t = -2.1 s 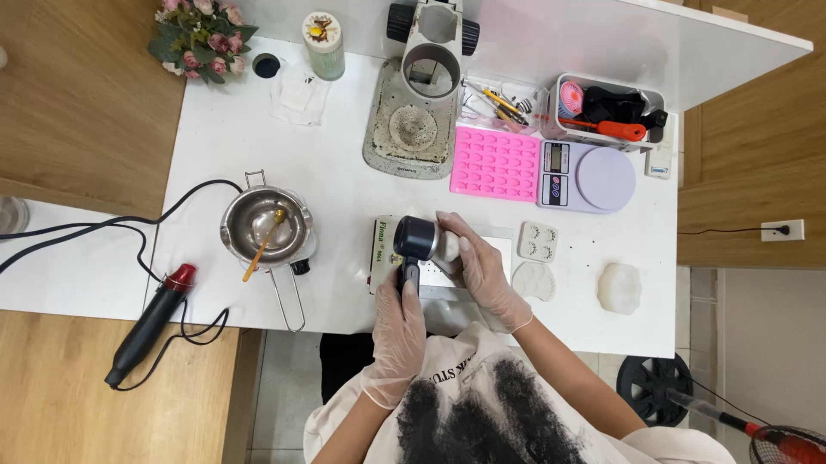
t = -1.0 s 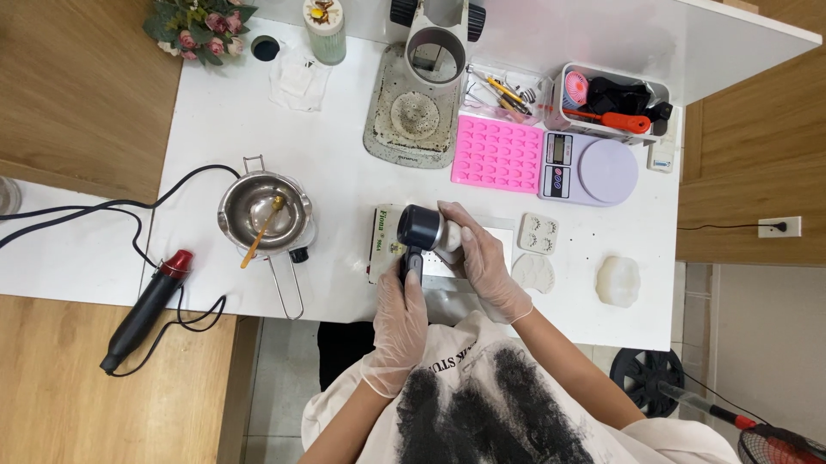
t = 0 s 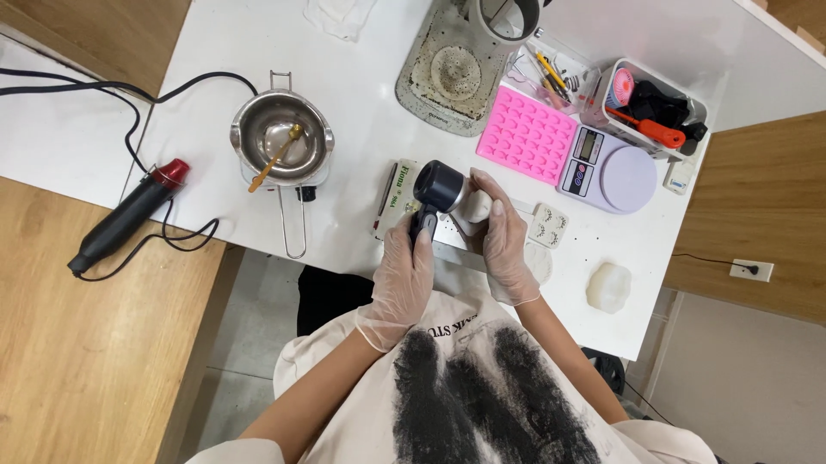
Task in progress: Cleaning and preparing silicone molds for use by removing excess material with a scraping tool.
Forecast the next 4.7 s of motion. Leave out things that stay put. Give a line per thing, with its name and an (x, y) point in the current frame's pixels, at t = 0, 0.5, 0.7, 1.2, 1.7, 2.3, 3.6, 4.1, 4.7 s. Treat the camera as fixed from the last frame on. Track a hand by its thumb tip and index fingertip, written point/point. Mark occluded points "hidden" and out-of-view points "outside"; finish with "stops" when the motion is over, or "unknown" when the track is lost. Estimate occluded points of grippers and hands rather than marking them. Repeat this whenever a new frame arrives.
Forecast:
dark handheld mini fan: (432, 200) (434, 199) (435, 199) (434, 201) (435, 201) (435, 199) (418, 206) stops
left hand: (427, 238)/(412, 214) (428, 235)/(415, 216) (429, 233)/(415, 214) (427, 234)/(417, 216) (428, 234)/(418, 215) (429, 233)/(417, 216) (409, 239)/(398, 218) stops
right hand: (498, 200)/(477, 175) (498, 197)/(476, 173) (496, 196)/(476, 172) (498, 198)/(478, 175) (498, 197)/(478, 174) (497, 196)/(477, 174) (489, 182)/(474, 162) (489, 172)/(475, 156) (492, 174)/(483, 156)

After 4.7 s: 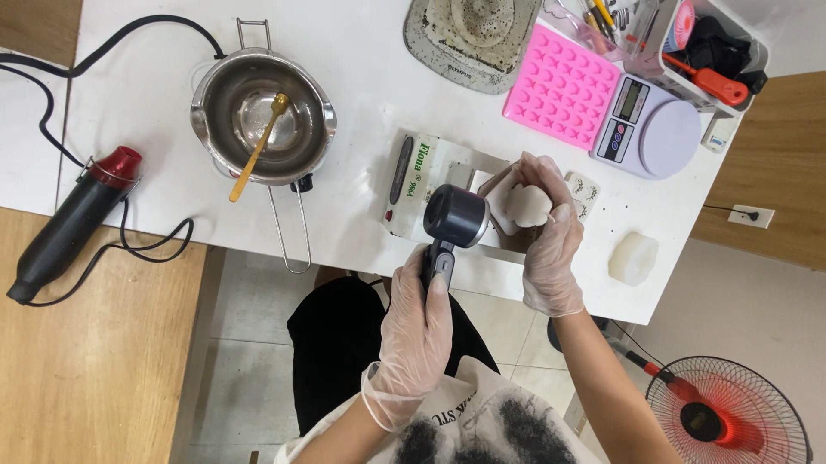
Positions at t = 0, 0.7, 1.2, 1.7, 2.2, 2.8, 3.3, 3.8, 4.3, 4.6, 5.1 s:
square-based silicone mold with raised white center: (521, 206) (521, 205) (521, 204) (514, 201) (490, 199) stops
left hand: (439, 280)/(423, 245) (440, 284)/(422, 247) (437, 286)/(422, 251) (441, 282)/(421, 247) (444, 291)/(430, 255) (438, 291)/(422, 257) (444, 299)/(428, 264) (447, 286)/(431, 253) (458, 288)/(438, 250) (461, 294)/(443, 257) (452, 286)/(437, 248)
right hand: (563, 203)/(538, 161) (567, 203)/(533, 161) (566, 200)/(542, 161) (574, 211)/(545, 165) (603, 245)/(571, 188) (590, 268)/(568, 213) (605, 270)/(582, 219) outside outside (686, 341)/(681, 319) outside

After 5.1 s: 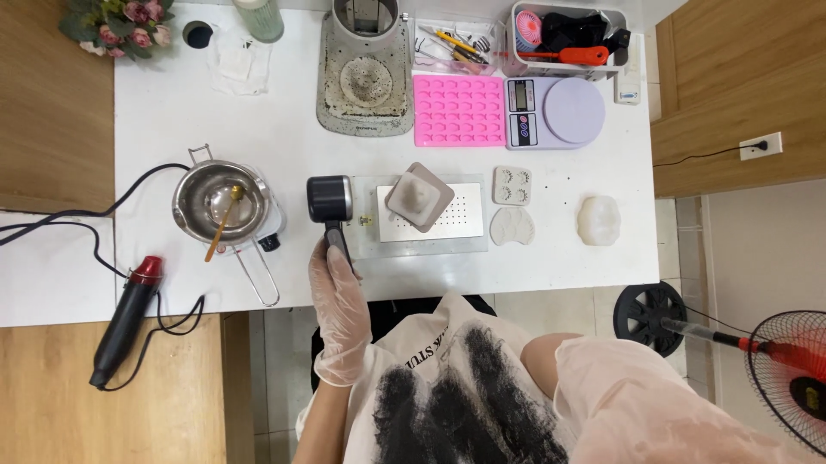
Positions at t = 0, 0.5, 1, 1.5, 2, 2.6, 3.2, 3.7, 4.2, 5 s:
dark handheld mini fan: (332, 217) (327, 205) (324, 225) (327, 238) (336, 247) (330, 245) (338, 243) (334, 238) (332, 236) (362, 234)
left hand: (336, 251)/(337, 236) (319, 240)/(322, 227) (327, 264)/(323, 242) (328, 281)/(322, 253) (350, 290)/(326, 256) (354, 278)/(331, 261) (362, 278)/(339, 258) (356, 273)/(335, 255) (352, 272)/(333, 254) (376, 268)/(358, 251)
right hand: outside/(809, 434) (622, 405)/(505, 374) (398, 273)/(413, 259) (416, 235)/(444, 210) (437, 226)/(455, 191) (435, 227)/(435, 190) (435, 232)/(433, 187) stops

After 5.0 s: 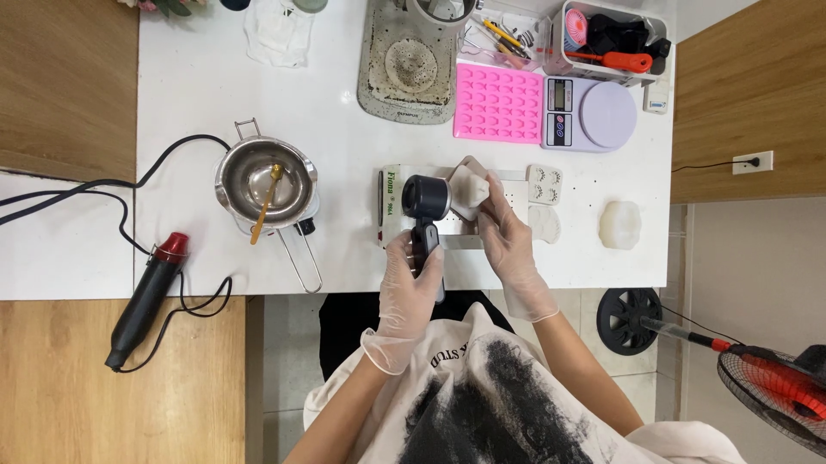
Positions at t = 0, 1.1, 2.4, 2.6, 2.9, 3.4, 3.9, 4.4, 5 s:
dark handheld mini fan: (425, 218) (428, 216) (479, 201) (485, 197) (483, 200) (485, 201) (496, 200) (537, 172) (522, 190)
square-based silicone mold with raised white center: (467, 189) (470, 190) (501, 192) (500, 191) (513, 194) (592, 190) (592, 190) (592, 190) (553, 184)
left hand: (440, 253)/(417, 235) (442, 250)/(416, 231) (508, 222)/(482, 198) (513, 215)/(485, 190) (510, 217)/(481, 197) (515, 220)/(484, 199) (517, 220)/(486, 204) (527, 218)/(505, 198) (496, 199)/(498, 165)
right hand: (484, 218)/(492, 176) (485, 216)/(492, 179) (506, 215)/(492, 167) (505, 209)/(487, 165) (511, 208)/(495, 163) (534, 290)/(537, 211) (526, 277)/(540, 209) (529, 227)/(545, 180) (521, 221)/(512, 210)

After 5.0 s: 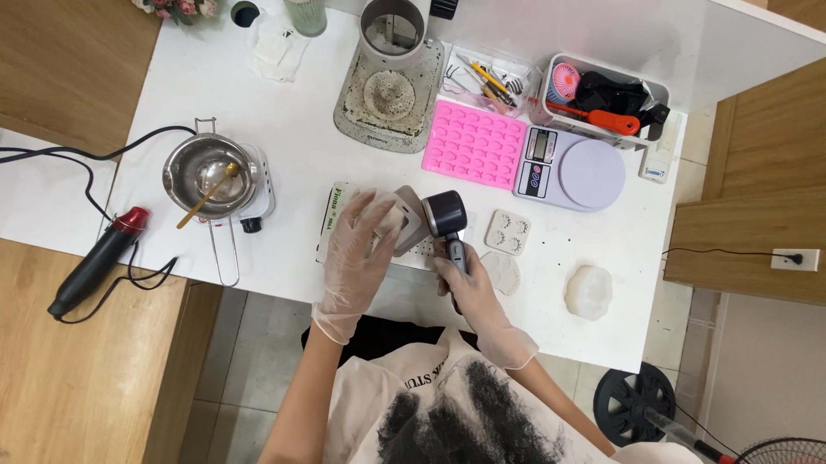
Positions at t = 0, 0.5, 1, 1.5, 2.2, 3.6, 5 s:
dark handheld mini fan: (449, 231) (441, 181) (385, 180) (391, 189) (389, 192) (383, 195) (453, 199)
square-based silicone mold with raised white center: (401, 219) (373, 217) (359, 218) (364, 221) (366, 222) (370, 223) (399, 236)
left hand: (393, 231)/(389, 198) (410, 222)/(344, 201) (420, 225)/(344, 207) (424, 226)/(347, 206) (428, 227)/(348, 207) (427, 228)/(352, 212) (430, 242)/(363, 209)
right hand: (439, 261)/(440, 250) (457, 213)/(448, 179) (394, 191)/(382, 169) (405, 199)/(392, 181) (404, 195)/(387, 177) (401, 197)/(377, 181) (459, 219)/(444, 196)

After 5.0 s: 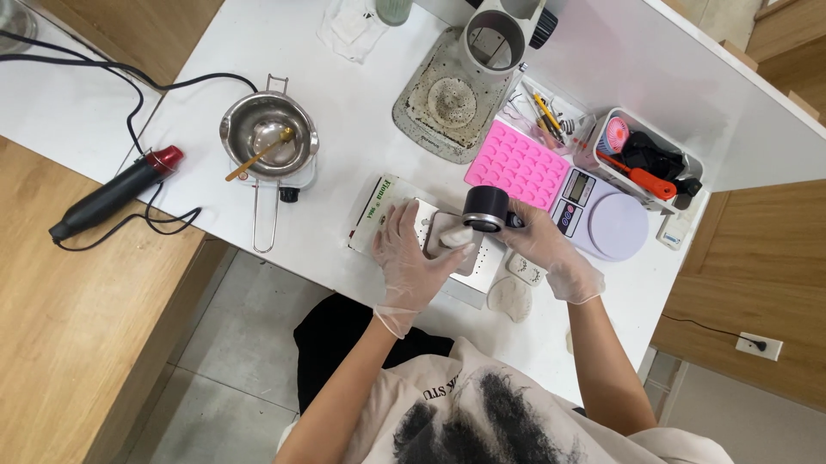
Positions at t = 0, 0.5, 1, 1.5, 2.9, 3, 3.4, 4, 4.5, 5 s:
dark handheld mini fan: (494, 213) (511, 234) (509, 248) (493, 282) (480, 275) (485, 269) (483, 249) stops
square-based silicone mold with raised white center: (453, 240) (460, 245) (454, 254) (443, 254) (451, 244) (450, 245) (454, 242) (450, 241) stops
left hand: (467, 250)/(411, 202) (469, 257)/(430, 206) (458, 268)/(435, 213) (449, 267)/(428, 212) (442, 245)/(443, 215) (442, 245)/(443, 216) (445, 242)/(448, 214) (454, 259)/(449, 208) (453, 266)/(444, 208) (448, 264)/(445, 208)
right hand: (495, 234)/(485, 207) (504, 251)/(510, 228) (496, 256)/(494, 246) (482, 280)/(477, 274) (471, 280)/(470, 270) (474, 274)/(472, 268) (475, 265)/(479, 258) (482, 255)/(479, 249) stops

